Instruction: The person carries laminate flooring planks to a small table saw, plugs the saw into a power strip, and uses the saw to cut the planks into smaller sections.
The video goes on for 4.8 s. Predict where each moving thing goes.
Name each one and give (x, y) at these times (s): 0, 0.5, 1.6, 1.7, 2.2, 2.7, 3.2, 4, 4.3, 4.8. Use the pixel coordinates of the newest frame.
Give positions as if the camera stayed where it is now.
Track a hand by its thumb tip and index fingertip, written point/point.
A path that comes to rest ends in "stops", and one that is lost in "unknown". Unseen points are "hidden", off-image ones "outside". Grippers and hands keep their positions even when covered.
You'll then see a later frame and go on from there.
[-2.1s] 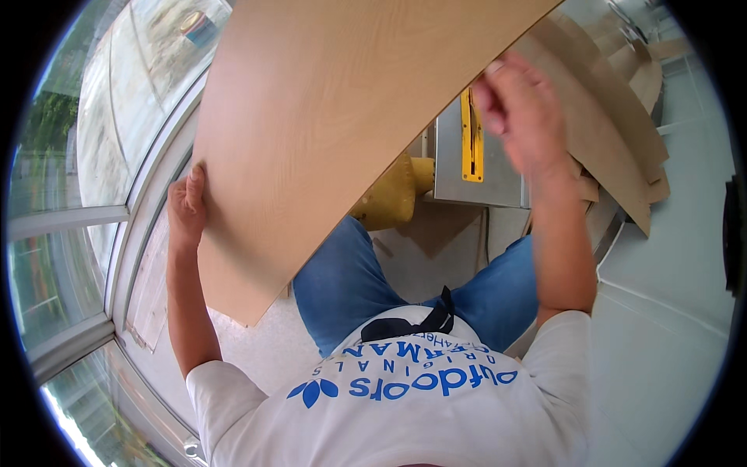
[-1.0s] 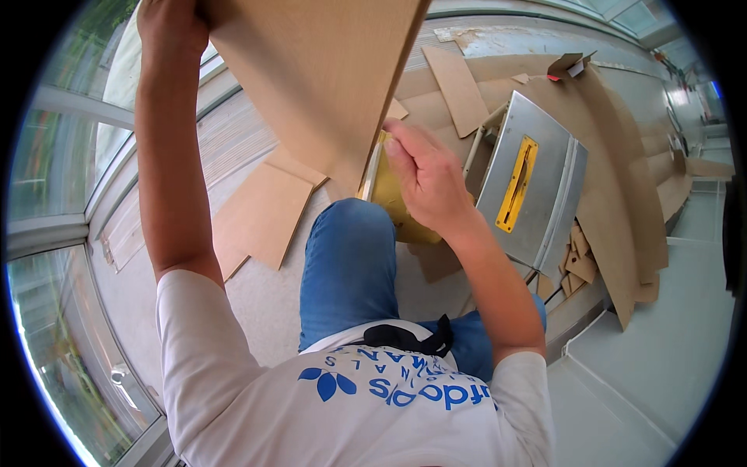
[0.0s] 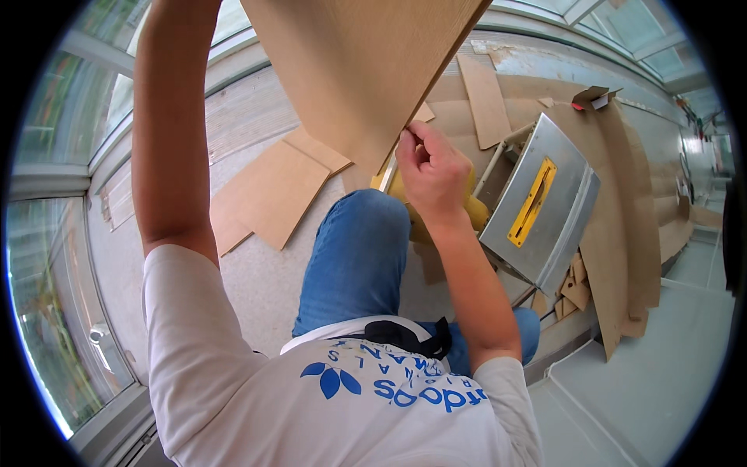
long laminate plank: (362, 53) (306, 48) (426, 9) (430, 7) (452, 56) (466, 77) (465, 83) (474, 88) (474, 94) (472, 87)
right hand: (408, 137)/(410, 130) (449, 156)/(452, 155) (568, 287)/(565, 289) (565, 282)/(558, 285) (580, 260)/(570, 267) (581, 154)/(584, 150) (571, 155)/(573, 147) (570, 162)/(574, 154) stops

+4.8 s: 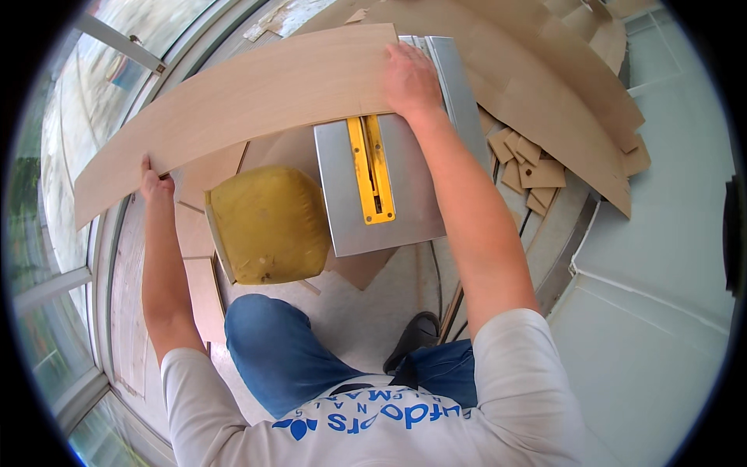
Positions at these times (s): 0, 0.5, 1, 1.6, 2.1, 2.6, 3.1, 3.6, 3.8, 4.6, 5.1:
long laminate plank: (233, 93) (231, 94) (229, 98) (232, 101) (230, 103) (233, 125) (236, 146) (236, 162) (234, 166) (244, 177) (249, 186)
left hand: (145, 155)/(146, 154) (145, 154)/(147, 152) (145, 154)/(146, 152) (145, 159)/(148, 157) (145, 168)/(150, 164) (146, 178)/(152, 172) (146, 196)/(152, 188) (148, 208)/(154, 201) (148, 214)/(154, 206) (150, 228)/(157, 219) (150, 236)/(158, 225)
right hand: (391, 60)/(392, 47) (393, 57)/(393, 47) (396, 57)/(395, 45) (397, 63)/(395, 50) (397, 71)/(396, 57) (400, 86)/(400, 70) (404, 104)/(404, 86) (407, 122)/(408, 101) (409, 125)/(409, 105) (414, 144)/(416, 123) (416, 155)/(417, 134)

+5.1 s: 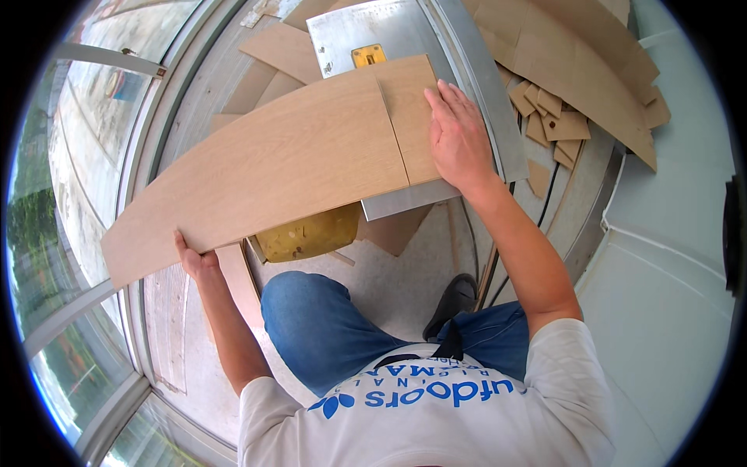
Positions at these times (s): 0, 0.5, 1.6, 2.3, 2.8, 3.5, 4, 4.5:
long laminate plank: (268, 163) (280, 164) (275, 177) (150, 332) (163, 320) (183, 313) stops
short laminate plank: (220, 226) (220, 226) (220, 226) (220, 226) (220, 226) (195, 298) (140, 298) (203, 37)
small laminate offcut: hidden hidden (415, 131) (536, 103) (584, 111) (577, 116) (563, 147) hidden
left hand: (176, 232)/(182, 220) (177, 237)/(183, 224) (178, 244)/(184, 232) (192, 313)/(196, 308) (199, 327)/(208, 327) (235, 286)/(220, 288) (184, 292)/(183, 291) (189, 69)/(185, 65)
right hand: (437, 112)/(435, 91) (438, 121)/(436, 98) (443, 128)/(441, 105) (546, 106)/(553, 96) (571, 106)/(574, 110) (567, 116)/(574, 110) (575, 153)/(578, 152) (529, 68)/(533, 57)

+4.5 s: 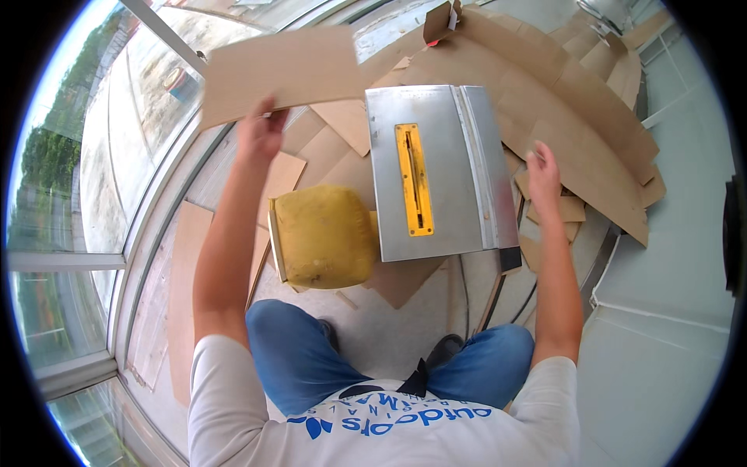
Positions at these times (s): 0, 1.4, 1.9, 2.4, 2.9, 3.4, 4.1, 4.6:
short laminate plank: (282, 75) (372, 111) (371, 113) (369, 114) (371, 123) (374, 134) (376, 156) (376, 171)
left hand: (266, 98)/(262, 93) (361, 134)/(360, 133) (362, 137)/(356, 135) (361, 138)/(356, 137) (362, 146)/(358, 145) (364, 162)/(360, 161) (366, 188)/(363, 186) (367, 205)/(364, 203)
right hand: (531, 153)/(536, 145) (434, 114)/(436, 98) (435, 115)/(436, 99) (434, 116)/(435, 99) (436, 123)/(436, 107) (440, 138)/(441, 120) (445, 163)/(446, 144) (448, 180)/(449, 158)

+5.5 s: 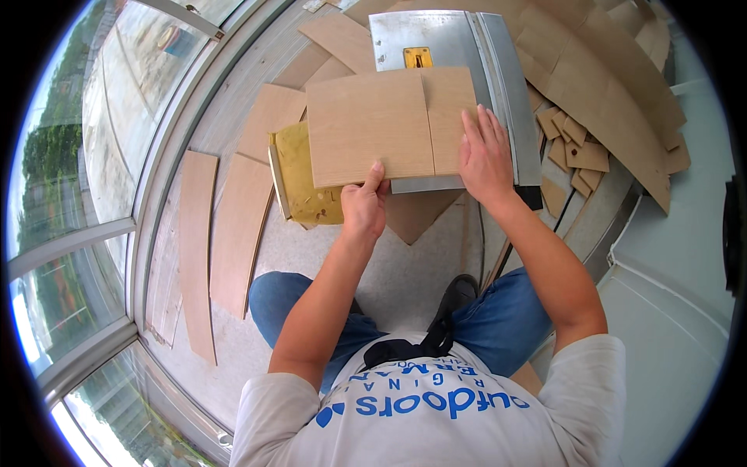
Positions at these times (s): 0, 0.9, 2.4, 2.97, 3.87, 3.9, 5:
short laminate plank: (373, 126) (215, 180) (194, 190) stops
medium laminate plank: (239, 233) (239, 233) (285, 238) (105, 114) (328, 44) (328, 44) (324, 51)
small laminate offcut: (453, 119) (533, 123) hidden (564, 153) stops
left hand: (376, 164)/(375, 160) (217, 220)/(218, 217) (259, 275)/(256, 278) (121, 154)/(113, 141) (354, 58)/(354, 55) (357, 58)/(356, 55) (369, 65)/(365, 64)
right hand: (468, 137)/(470, 113) (558, 140)/(564, 132) (544, 202)/(541, 198) (596, 160)/(597, 154) (443, 39)/(448, 25) (442, 38)/(446, 25) (450, 41)/(451, 27)

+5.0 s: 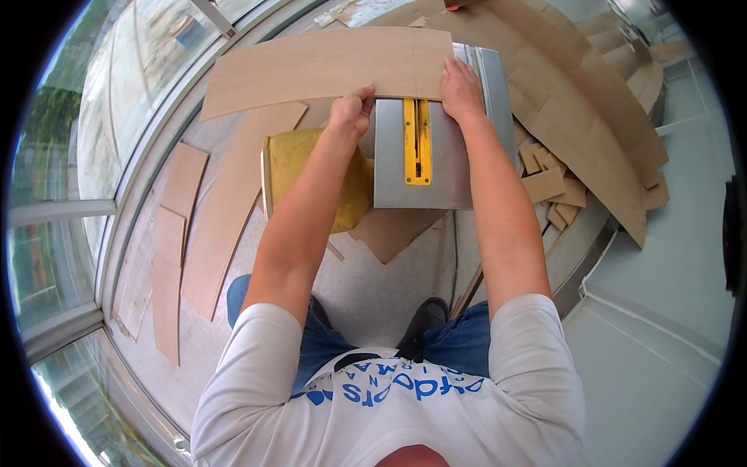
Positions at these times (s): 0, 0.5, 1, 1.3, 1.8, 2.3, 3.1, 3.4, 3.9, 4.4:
medium laminate plank: (329, 65) (328, 68) (327, 78) (327, 82) (333, 89) (329, 96) (331, 120) (329, 127) (326, 137) (313, 145)
left hand: (369, 85)/(365, 83) (369, 88)/(365, 87) (369, 99)/(366, 96) (370, 104)/(365, 101) (367, 116)/(361, 112) (365, 125)/(360, 122) (365, 150)/(362, 146) (366, 159)/(363, 154) (366, 172)/(362, 166) (367, 181)/(363, 173)
right hand: (447, 71)/(450, 58) (447, 75)/(451, 61) (449, 85)/(453, 71) (449, 90)/(453, 75) (451, 102)/(454, 85) (450, 109)/(453, 92) (453, 135)/(457, 116) (454, 142)/(457, 122) (454, 155)/(458, 135) (455, 163)/(458, 144)

